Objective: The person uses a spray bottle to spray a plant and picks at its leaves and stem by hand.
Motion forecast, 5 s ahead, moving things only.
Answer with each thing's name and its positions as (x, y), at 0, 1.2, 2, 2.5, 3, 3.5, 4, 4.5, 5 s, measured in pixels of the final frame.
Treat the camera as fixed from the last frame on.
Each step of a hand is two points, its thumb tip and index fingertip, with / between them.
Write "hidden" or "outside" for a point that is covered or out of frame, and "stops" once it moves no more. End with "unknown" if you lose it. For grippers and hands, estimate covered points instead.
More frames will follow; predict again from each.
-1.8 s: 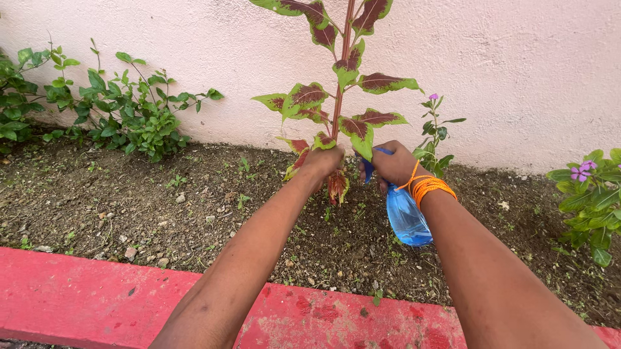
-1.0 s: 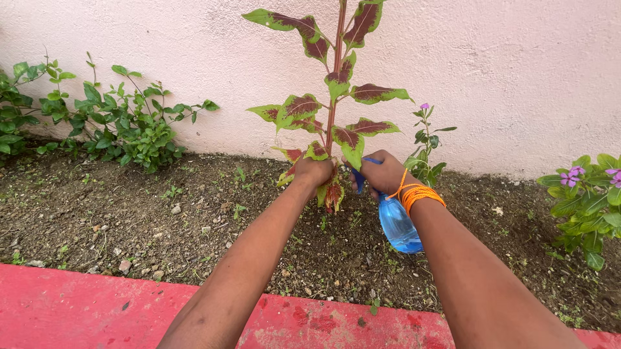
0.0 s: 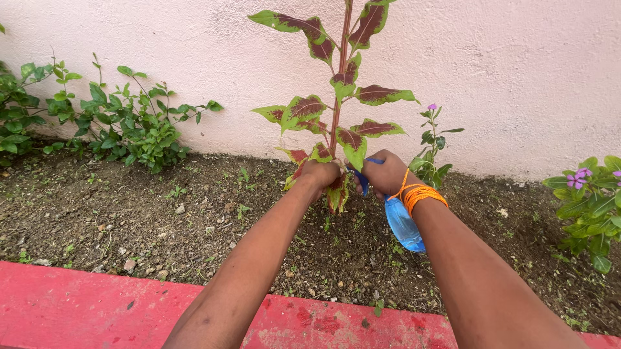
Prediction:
blue spray bottle: (401, 213) (402, 211) (410, 202) (434, 203) (443, 213) (436, 208) (424, 208) (407, 213) (415, 214)
left hand: (336, 168)/(326, 169) (329, 151)/(326, 149) (324, 153)/(321, 153) (367, 110)/(363, 115) (372, 116)/(366, 138) (353, 131)/(355, 129) (335, 143)/(351, 150) (349, 151)/(355, 151) (341, 149)/(356, 154)
right hand: (349, 159)/(356, 179) (362, 152)/(356, 169) (379, 136)/(378, 158) (409, 132)/(408, 157) (417, 143)/(415, 167) (412, 140)/(407, 162) (393, 141)/(392, 163) (373, 146)/(375, 170) (376, 149)/(380, 172)

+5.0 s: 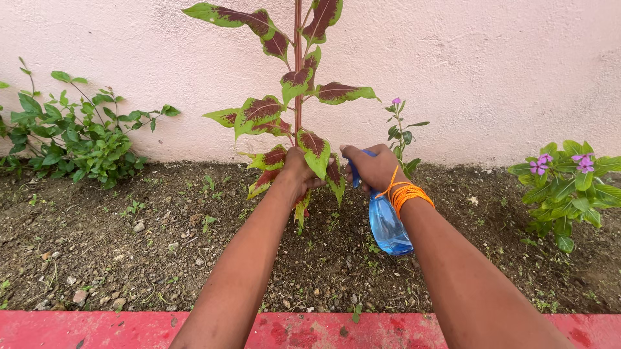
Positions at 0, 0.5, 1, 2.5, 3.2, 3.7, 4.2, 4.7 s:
blue spray bottle: (386, 213) (396, 213) (402, 215) (405, 214) (416, 212) (411, 211) stops
left hand: (308, 149)/(324, 153) (329, 154)/(326, 154) (335, 165)/(329, 154) (336, 158)/(330, 152) (348, 155)/(351, 155) (350, 157)/(351, 159) (346, 157)/(342, 156) (327, 154)/(330, 153)
right hand: (342, 148)/(348, 172) (344, 155)/(351, 179) (346, 160)/(356, 183) (347, 163)/(358, 186) (357, 158)/(368, 182) (357, 154)/(367, 178) (357, 150)/(365, 173) (358, 148)/(368, 172)

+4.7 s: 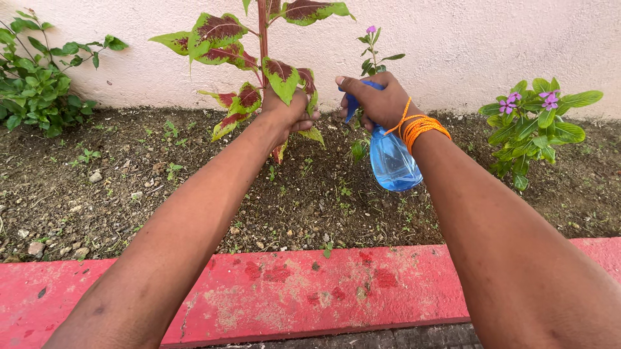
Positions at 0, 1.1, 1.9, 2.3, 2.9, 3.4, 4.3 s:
blue spray bottle: (390, 147) (388, 150) (385, 142) (386, 143) (383, 140) (383, 141) (371, 140)
left hand: (302, 94)/(305, 93) (324, 87)/(322, 91) (306, 95)/(305, 97) (275, 88)/(276, 89) (245, 61)/(253, 60) (284, 49)/(270, 56) (300, 68)/(272, 71)
right hand: (336, 81)/(346, 109) (332, 85)/(335, 112) (337, 69)/(342, 99) (337, 73)/(342, 99) (339, 65)/(342, 95) (337, 65)/(339, 94) (321, 65)/(321, 92)

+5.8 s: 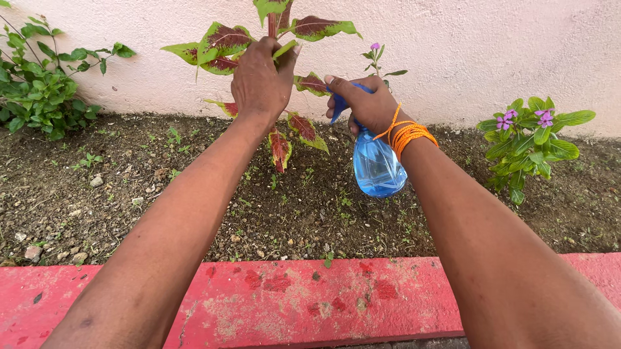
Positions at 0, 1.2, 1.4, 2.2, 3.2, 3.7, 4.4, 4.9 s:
blue spray bottle: (375, 152) (351, 132) (353, 131) (353, 134) (363, 138) (366, 132) (353, 114) (351, 120)
left hand: (298, 49)/(282, 60) (301, 38)/(293, 56) (292, 31)/(291, 62) (278, 20)/(281, 62) (282, 11)/(290, 52) outside/(261, 4) (280, 42)/(273, 30) (296, 44)/(288, 43)
right hand: (328, 81)/(331, 108) (314, 43)/(308, 69) (315, 42)/(313, 75) (311, 47)/(309, 84) (323, 54)/(322, 81) (337, 43)/(334, 74) (330, 9)/(321, 41) (311, 22)/(307, 49)

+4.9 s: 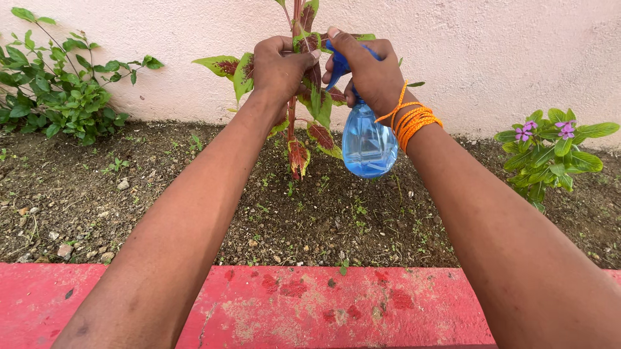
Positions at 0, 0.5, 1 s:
left hand: (316, 53)/(308, 52) (316, 41)/(308, 48) (315, 34)/(308, 43)
right hand: (332, 33)/(327, 57) (332, 39)/(329, 65) (339, 46)/(336, 68)

